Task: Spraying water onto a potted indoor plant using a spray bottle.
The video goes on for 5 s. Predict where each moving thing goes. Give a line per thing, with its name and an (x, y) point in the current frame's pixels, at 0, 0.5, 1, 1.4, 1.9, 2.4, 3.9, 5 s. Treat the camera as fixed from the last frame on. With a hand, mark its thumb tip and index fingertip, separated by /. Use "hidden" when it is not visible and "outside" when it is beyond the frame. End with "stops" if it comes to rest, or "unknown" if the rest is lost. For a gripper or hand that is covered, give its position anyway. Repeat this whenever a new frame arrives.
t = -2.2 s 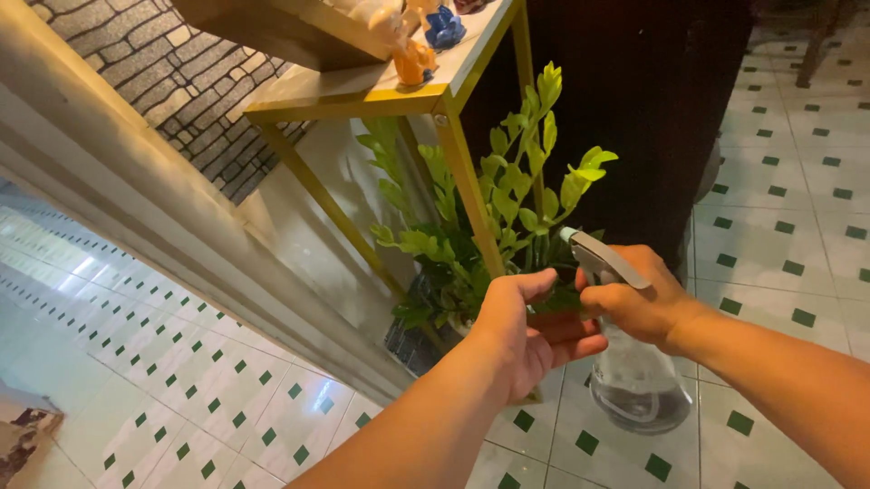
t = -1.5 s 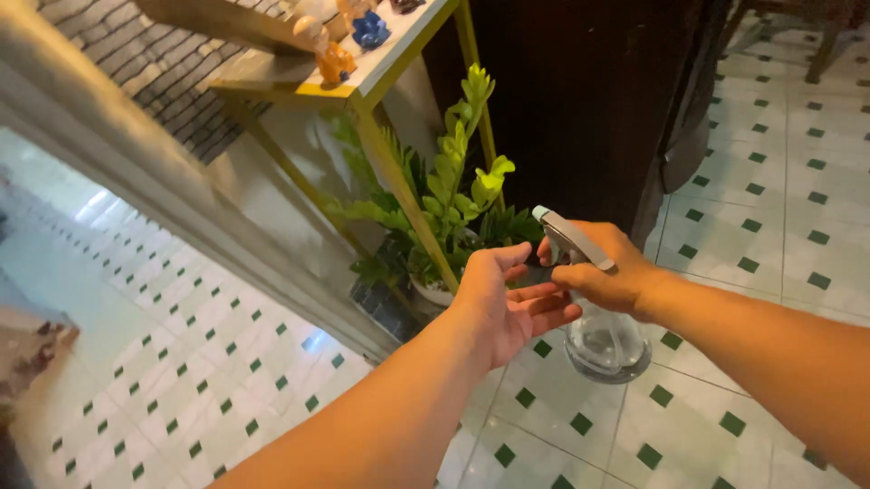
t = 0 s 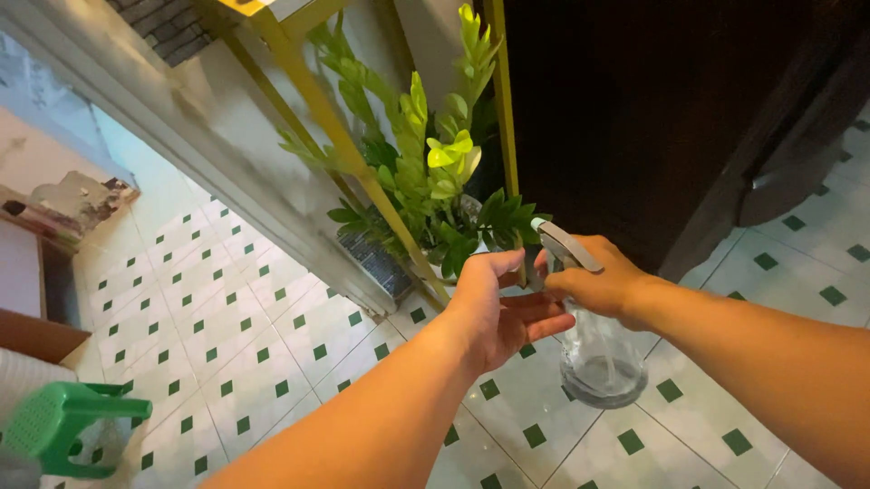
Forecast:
clear spray bottle with grey trigger: (593, 326) (580, 320) (575, 311) (572, 303) (574, 269) (583, 271) (593, 256) (574, 292)
left hand: (516, 250)/(547, 266) (499, 242)/(513, 269) (498, 231)/(531, 249) (508, 230)/(534, 250) (536, 200)/(520, 179) (493, 261)/(529, 275) (376, 175)/(365, 166) (379, 173)/(369, 164)
right hand: (553, 290)/(542, 274) (540, 275)/(529, 264) (533, 261)/(527, 254) (536, 258)/(530, 250) (541, 223)/(536, 210) (544, 231)/(530, 218) (544, 210)/(543, 206) (529, 251)/(524, 241)

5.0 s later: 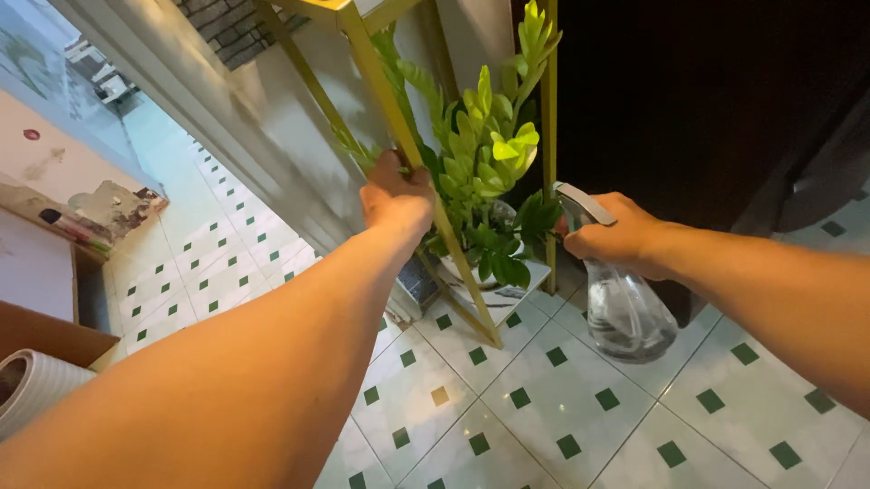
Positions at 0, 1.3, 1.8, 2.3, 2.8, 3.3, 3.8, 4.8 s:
clear spray bottle with grey trigger: (616, 285) (605, 249) (610, 224) (613, 211) (603, 211) (607, 243) (612, 263) (658, 330)
left hand: (421, 168)/(410, 159) (425, 194)/(416, 182) (428, 203)/(424, 189) stops
right hand: (569, 244)/(564, 235) (563, 205)/(561, 202) (579, 190)/(574, 177) (582, 180)/(568, 161) (559, 187)/(560, 179) (565, 221)/(570, 205) (566, 234)/(572, 219) (594, 275)/(597, 279)

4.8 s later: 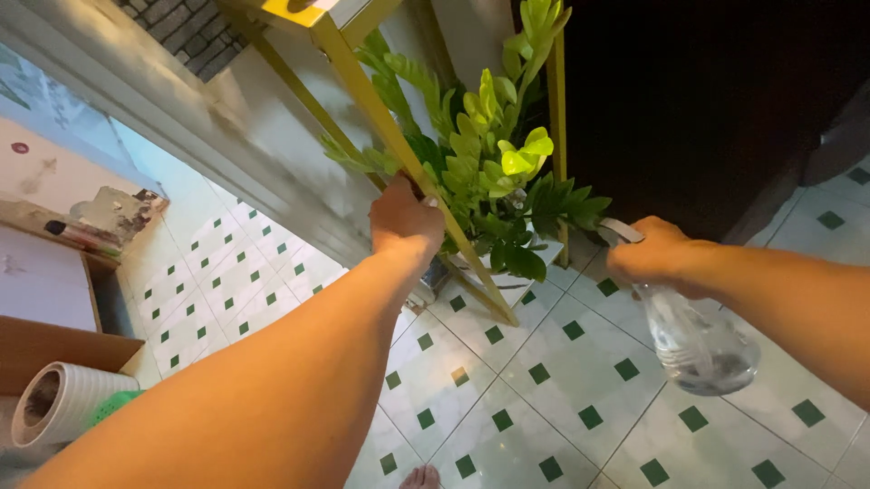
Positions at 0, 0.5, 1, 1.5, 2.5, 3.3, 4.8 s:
clear spray bottle with grey trigger: (678, 315) (650, 326) (604, 323) (611, 322) (656, 331) (669, 310) (592, 296)
left hand: (429, 200)/(420, 181) (440, 200)/(422, 191) (580, 304)/(587, 309) (589, 291)/(574, 305) (631, 322)/(622, 333) (679, 345)/(646, 351) (624, 310)/(587, 276)
right hand: (608, 261)/(611, 264) (606, 285)/(598, 271) (560, 283)/(542, 254) (575, 250)/(574, 202) (591, 259)/(588, 205) (612, 273)/(591, 222) (555, 270)/(548, 215)

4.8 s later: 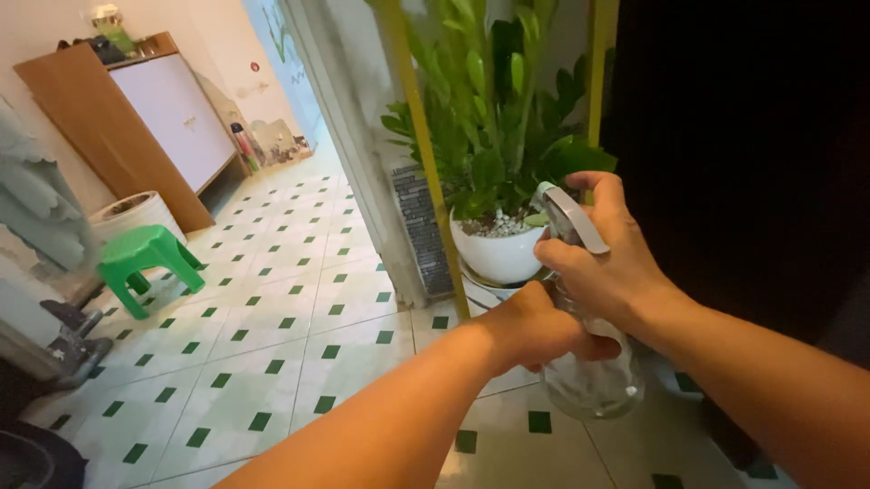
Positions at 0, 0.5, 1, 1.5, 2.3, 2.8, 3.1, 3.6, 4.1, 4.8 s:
clear spray bottle with grey trigger: (583, 321) (607, 332) (614, 334) (619, 327) (627, 314) (591, 285) (575, 276) (584, 263) (591, 232) (562, 240)
left hand: (616, 353)/(596, 309) (640, 366)/(610, 322) (643, 362)/(619, 329) (644, 355)/(621, 326) (651, 339)/(607, 322) (622, 311)/(604, 271) (605, 286)/(580, 257) (616, 272)/(593, 249) (622, 254)/(602, 229) (593, 270)/(546, 238)
right hand: (547, 246)/(578, 184) (570, 251)/(600, 190) (574, 249)/(603, 183) (583, 238)/(592, 184) (585, 229)/(606, 175) (540, 208)/(544, 153) (523, 192)/(539, 149) (536, 174)/(558, 128) (558, 146)/(572, 98) (518, 160)/(527, 100)

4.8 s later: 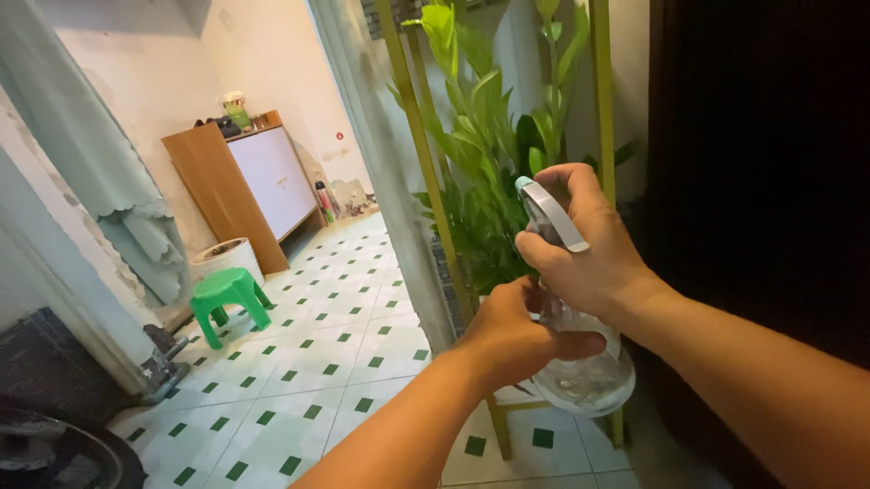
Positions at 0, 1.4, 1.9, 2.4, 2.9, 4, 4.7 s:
clear spray bottle with grey trigger: (571, 315) (605, 400) (668, 400) (681, 304) (681, 296) (673, 426) (654, 419)
left hand: (598, 348)/(562, 311) (631, 442)/(625, 387) (696, 434)/(652, 374) (709, 362)/(682, 323) (697, 358)/(659, 317) outside/(688, 453) (691, 485)/(664, 441)
right hand: (528, 238)/(540, 186) (550, 323)/(573, 268) (617, 310)/(638, 258) (643, 230)/(658, 188) (648, 227)/(662, 184) (610, 337)/(628, 293) (604, 335)/(629, 284)

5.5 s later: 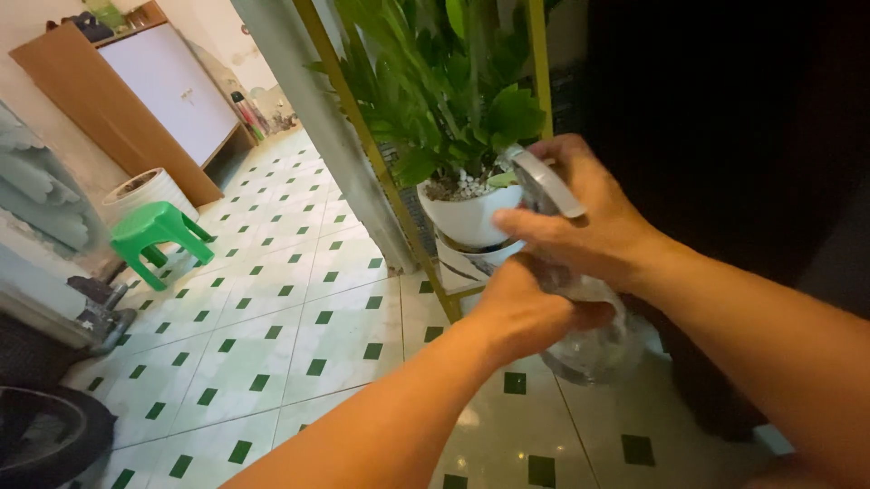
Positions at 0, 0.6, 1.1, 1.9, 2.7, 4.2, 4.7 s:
clear spray bottle with grey trigger: (570, 280) (499, 272) (484, 281) (471, 290) (473, 282) (385, 293) (390, 294)
left hand: (609, 319)/(579, 256) (504, 182)/(496, 193) (480, 171)/(476, 197) (473, 183)/(465, 211) (475, 163)/(480, 185) (384, 161)/(395, 189) (386, 176)/(388, 191)
right hand: (514, 210)/(542, 154) (514, 327)/(493, 290) (490, 343)/(481, 304) (484, 350)/(476, 310) (570, 119)/(553, 105) (567, 150)/(547, 120) (564, 150)/(541, 123)

